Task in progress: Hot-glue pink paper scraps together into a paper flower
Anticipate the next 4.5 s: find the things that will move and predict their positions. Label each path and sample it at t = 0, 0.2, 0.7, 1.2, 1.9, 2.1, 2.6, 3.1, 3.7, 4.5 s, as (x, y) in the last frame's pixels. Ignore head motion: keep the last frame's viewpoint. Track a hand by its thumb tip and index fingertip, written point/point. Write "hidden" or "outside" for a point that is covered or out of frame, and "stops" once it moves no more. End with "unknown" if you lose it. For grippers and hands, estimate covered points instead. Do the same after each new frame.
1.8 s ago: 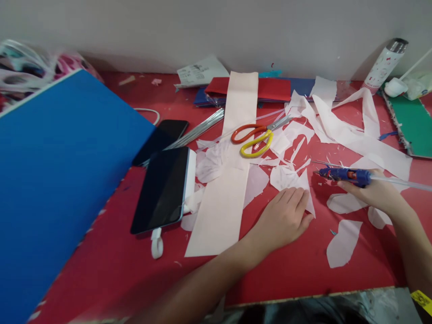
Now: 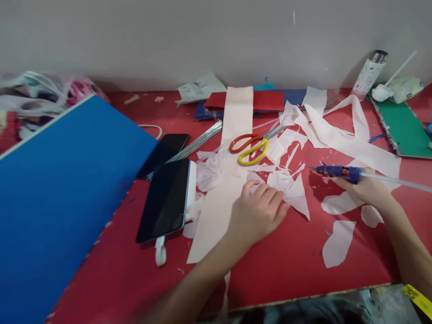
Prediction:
thin silver wire: hidden hidden hidden hidden (283, 170) (293, 200) stops
left hand: (285, 201)/(282, 198) (276, 178)/(277, 181) (312, 135)/(313, 135) (310, 135)/(310, 134) (270, 175)/(273, 176) (274, 203)/(281, 204) (280, 201)/(286, 203) (282, 202)/(288, 203) (280, 201)/(287, 203) (276, 201)/(286, 204)
right hand: (332, 178)/(348, 188) (331, 178)/(338, 183) (330, 177)/(329, 175) (329, 176)/(328, 176) (330, 176)/(327, 174) (330, 176)/(334, 180) (330, 177)/(335, 182) (331, 178)/(336, 183) (331, 178)/(341, 185) (331, 178)/(341, 185)

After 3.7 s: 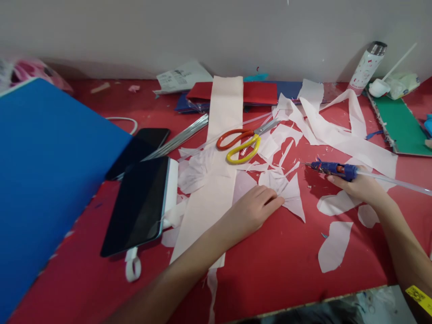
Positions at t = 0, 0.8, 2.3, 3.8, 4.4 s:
blue hot glue gun: (336, 170) (337, 170) (331, 187) (316, 199) (318, 197)
left hand: (273, 203)/(281, 204) (269, 202)/(280, 205) (253, 191)/(263, 191) (258, 193)/(264, 195) (258, 193)/(264, 194)
right hand: (328, 177)/(338, 184) (328, 177)/(338, 184) (327, 204)/(325, 199) (306, 216)/(316, 209) (308, 214)/(311, 204)

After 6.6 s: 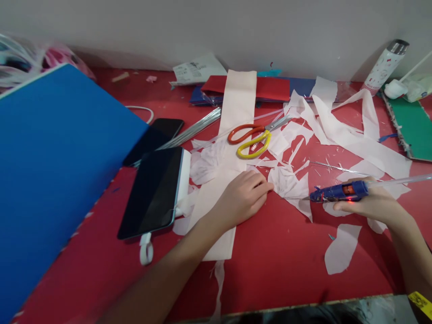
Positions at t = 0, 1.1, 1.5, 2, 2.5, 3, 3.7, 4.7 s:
blue hot glue gun: (342, 192) (345, 191) (344, 191) (340, 193) (336, 194) (334, 195) (329, 199) (327, 199)
right hand: (333, 204)/(341, 200) (338, 201)/(340, 193) (336, 203)/(339, 198) (331, 204)/(340, 199) (326, 206)/(339, 206) (324, 207)/(335, 205) (320, 214)/(330, 211) (316, 213)/(328, 210)

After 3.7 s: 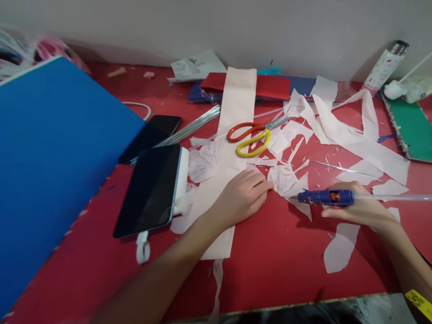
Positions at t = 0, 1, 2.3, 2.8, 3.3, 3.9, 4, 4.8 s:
blue hot glue gun: (329, 198) (326, 198) (332, 197) hidden hidden (355, 182) (357, 177) (350, 175)
left hand: (267, 188)/(271, 190) (267, 188)/(271, 190) (267, 188)/(271, 190) (266, 188)/(271, 190) (266, 188)/(272, 190) (266, 189)/(271, 191) (266, 189)/(272, 191) (292, 208)/(301, 198)
right hand: (320, 213)/(329, 210) (316, 212)/(327, 210) (320, 207)/(339, 207) unknown

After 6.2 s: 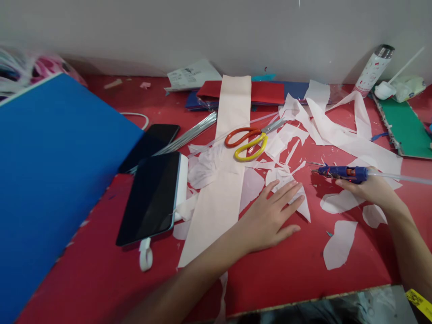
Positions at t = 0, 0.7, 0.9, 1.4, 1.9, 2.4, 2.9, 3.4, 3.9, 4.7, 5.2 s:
left hand: (299, 226)/(303, 200) (299, 231)/(306, 207) (298, 229)/(304, 204) (290, 227)/(294, 201) (287, 227)/(290, 207) (287, 225)/(289, 203) (296, 231)/(299, 203) (302, 225)/(303, 200) (302, 226)/(304, 206) (295, 205)/(296, 206) (293, 203)/(298, 207)

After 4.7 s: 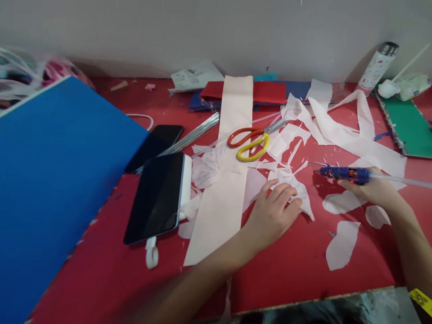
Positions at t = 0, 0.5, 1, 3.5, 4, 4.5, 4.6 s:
left hand: (298, 204)/(298, 206) (296, 202)/(301, 207) (296, 202)/(301, 208) (305, 220)/(301, 217) (306, 215)/(304, 208) (307, 215)/(304, 202) (307, 215)/(304, 201)
right hand: (337, 182)/(358, 189) (338, 182)/(358, 189) (337, 182)/(356, 189) (336, 182)/(343, 184) (335, 182)/(349, 187) stops

